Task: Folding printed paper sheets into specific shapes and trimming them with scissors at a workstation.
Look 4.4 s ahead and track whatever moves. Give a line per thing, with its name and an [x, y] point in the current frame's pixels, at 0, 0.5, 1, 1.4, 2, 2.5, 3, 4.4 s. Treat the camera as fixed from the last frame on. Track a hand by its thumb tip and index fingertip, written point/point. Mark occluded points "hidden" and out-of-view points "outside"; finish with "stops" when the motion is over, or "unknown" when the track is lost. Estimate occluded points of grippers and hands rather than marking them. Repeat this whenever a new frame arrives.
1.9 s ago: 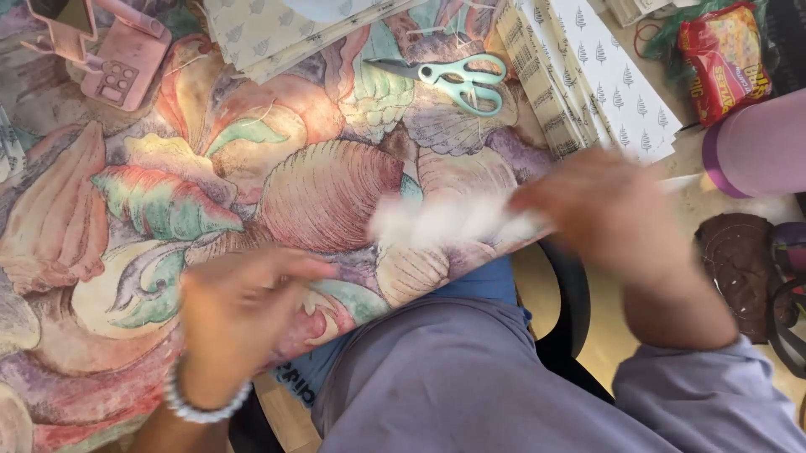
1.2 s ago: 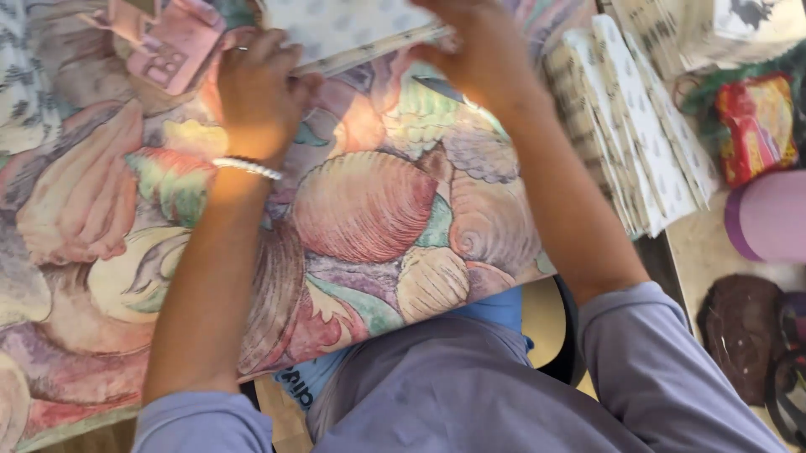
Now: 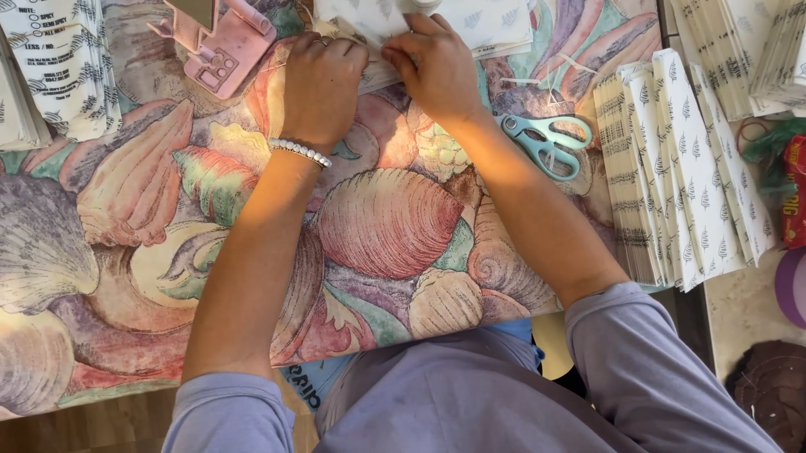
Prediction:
white leaf-printed paper sheets: [375, 19] [382, 26] [386, 25] [384, 33] [381, 29] [391, 31] [382, 35] [236, 170]
left hand: [347, 58]/[356, 77] [376, 71]/[365, 51] [391, 62]/[372, 45] [366, 43]/[361, 58] [367, 53]/[360, 33] [403, 36]/[391, 2] [348, 38]/[356, 49] [219, 226]/[218, 197]
right hand: [386, 49]/[386, 48] [398, 31]/[400, 40] [401, 30]/[398, 41] [400, 39]/[401, 34] [383, 43]/[384, 43] [403, 26]/[440, 44] [393, 31]/[409, 48] [405, 71]/outside

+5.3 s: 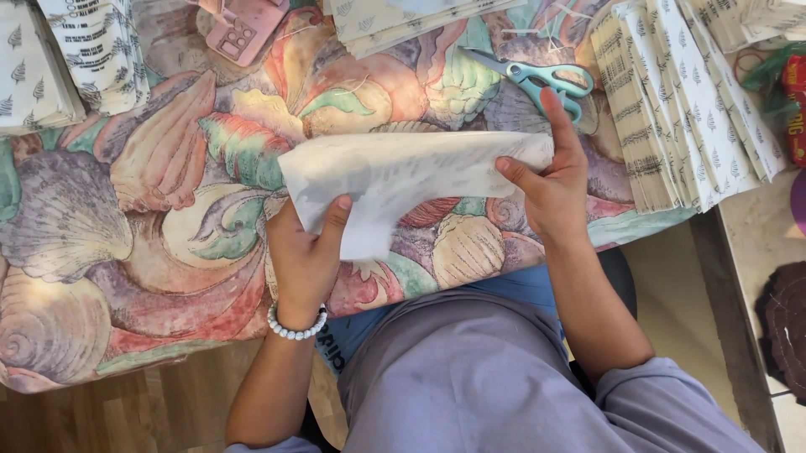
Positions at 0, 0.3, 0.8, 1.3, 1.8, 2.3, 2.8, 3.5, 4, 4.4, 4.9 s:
white leaf-printed paper sheets: [403, 176] [410, 187] [426, 212] [429, 208] [431, 173] [428, 172] [432, 176] [434, 167] [440, 146] [439, 151] [433, 166]
left hand: [346, 197]/[331, 189] [369, 205]/[347, 220] [369, 209]/[351, 223] [365, 224]/[358, 227] [350, 208]/[343, 180] [361, 212]/[364, 180] [358, 211]/[362, 186] [346, 187]/[347, 177] [344, 179]/[353, 177] [334, 187]/[342, 176] [325, 183]/[332, 168]
right hand: [503, 161]/[550, 96] [511, 168]/[565, 96] [521, 176]/[569, 103] [525, 178]/[567, 114] [519, 170]/[563, 118] [534, 164]/[573, 119] [530, 171]/[561, 126] [524, 173]/[558, 128] [514, 173]/[548, 139] [517, 169]/[564, 129] [513, 169]/[562, 128]

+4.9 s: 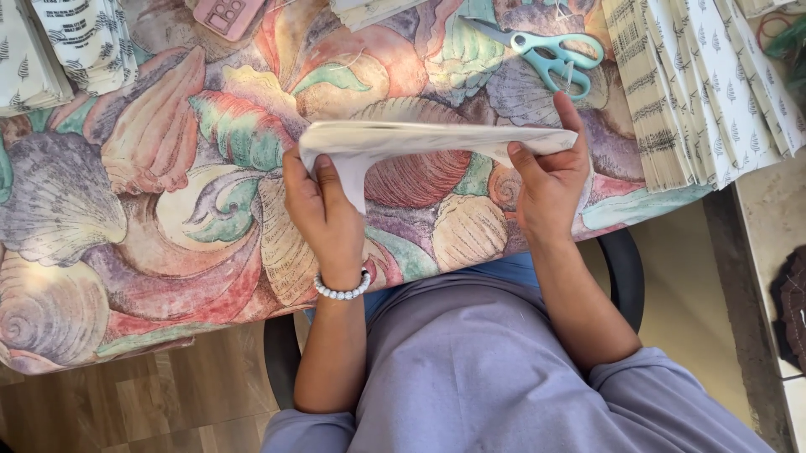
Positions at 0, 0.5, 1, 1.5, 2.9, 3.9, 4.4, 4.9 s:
white leaf-printed paper sheets: [428, 140] [413, 129] [410, 146] [421, 118] [390, 119] [399, 104] [361, 115] [361, 137]
left hand: [313, 158]/[320, 142] [316, 158]/[310, 140] [311, 173]/[320, 156] [307, 170]/[323, 161] [316, 171]/[311, 146] [300, 173]/[309, 157] [299, 176]/[309, 162] [307, 196]/[320, 192]
right hand: [514, 143]/[566, 98] [509, 139]/[559, 93] [509, 144]/[559, 95] [508, 144]/[560, 97] [431, 57]/[425, 60] [499, 98]/[521, 54] [378, 52]/[382, 37] [405, 67]/[406, 79]

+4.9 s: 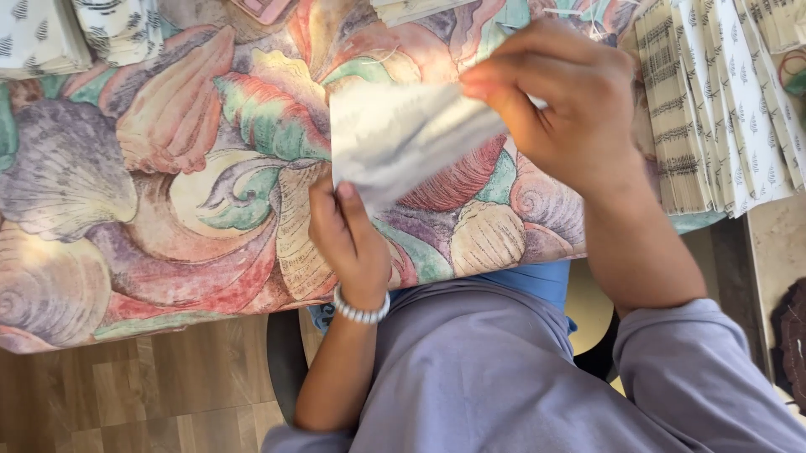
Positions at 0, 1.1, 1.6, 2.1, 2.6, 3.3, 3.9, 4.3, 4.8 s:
white leaf-printed paper sheets: [409, 136] [451, 216] [447, 215] [448, 220] [455, 216] [465, 206] [464, 191] [460, 195] [462, 220]
left hand: [343, 191]/[355, 188] [367, 157]/[372, 156] [368, 169]/[369, 169] [369, 171]/[371, 171] [351, 158]/[365, 148] [365, 170]/[372, 160] [356, 175]/[362, 171] [340, 160]/[347, 161] [404, 196]/[401, 150]
right hand: [469, 70]/[468, 83] [440, 143]/[432, 147] [436, 159]/[419, 156] [432, 163]/[413, 158] [428, 169]/[410, 159] [430, 161]/[406, 158] [426, 170]/[393, 161] [423, 167]/[394, 160] [434, 155]/[424, 163]

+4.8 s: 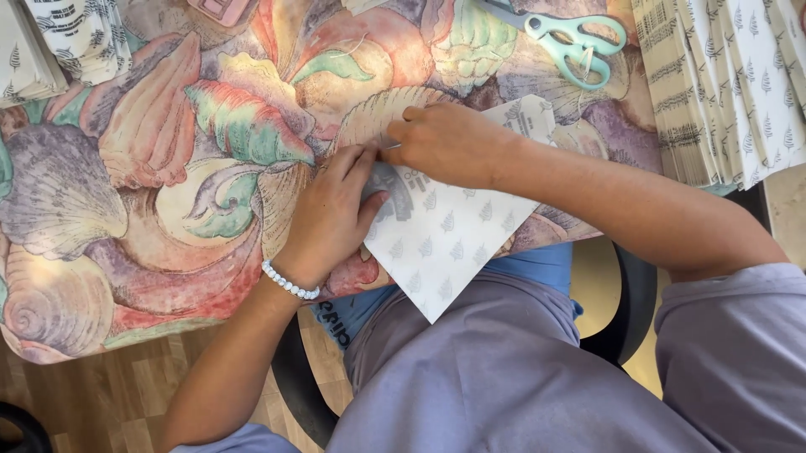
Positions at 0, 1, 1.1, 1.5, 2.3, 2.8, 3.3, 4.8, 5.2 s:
white leaf-printed paper sheets: [447, 214] [444, 199] [442, 200] [443, 204] [451, 201] [453, 201] [447, 208] [458, 206] [441, 117]
left hand: [384, 194]/[378, 147] [383, 202]/[378, 149] [382, 203]/[379, 144] [386, 209]/[390, 147] [407, 193]/[410, 142] [414, 192]/[415, 139] [419, 191]/[415, 139] [478, 150]/[465, 130] [389, 147]/[368, 175]
right hand: [413, 149]/[405, 158] [533, 100]/[463, 112] [524, 110]/[455, 118] [507, 131]/[453, 133] [519, 128]/[469, 128] [515, 130]/[477, 125] [461, 146]/[454, 133] [553, 102]/[553, 78] [474, 145]/[480, 122]

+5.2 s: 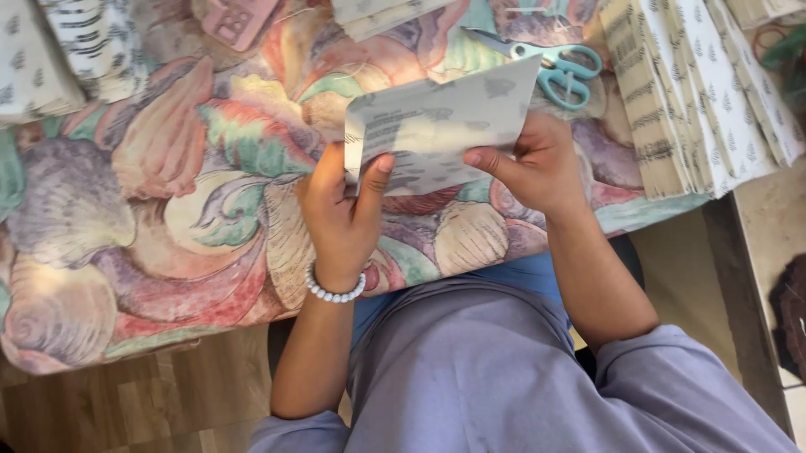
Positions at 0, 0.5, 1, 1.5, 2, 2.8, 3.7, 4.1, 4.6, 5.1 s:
white leaf-printed paper sheets: [438, 128] [437, 129] [483, 182] [446, 144] [474, 157] [467, 165] stops
left hand: [392, 153]/[373, 178] [369, 159]/[371, 165] [329, 161]/[333, 127] [345, 166]/[352, 157] [382, 221]/[388, 213] [388, 230]/[391, 221] [391, 234]/[401, 223] stops
right hand: [468, 155]/[473, 134] [453, 151]/[465, 133] [480, 155]/[492, 142] [417, 192]/[407, 170] [410, 250]/[401, 234] [427, 212]/[426, 213] [450, 210]/[448, 207] [463, 203]/[463, 202] [478, 199]/[477, 198] [498, 189]/[496, 189]

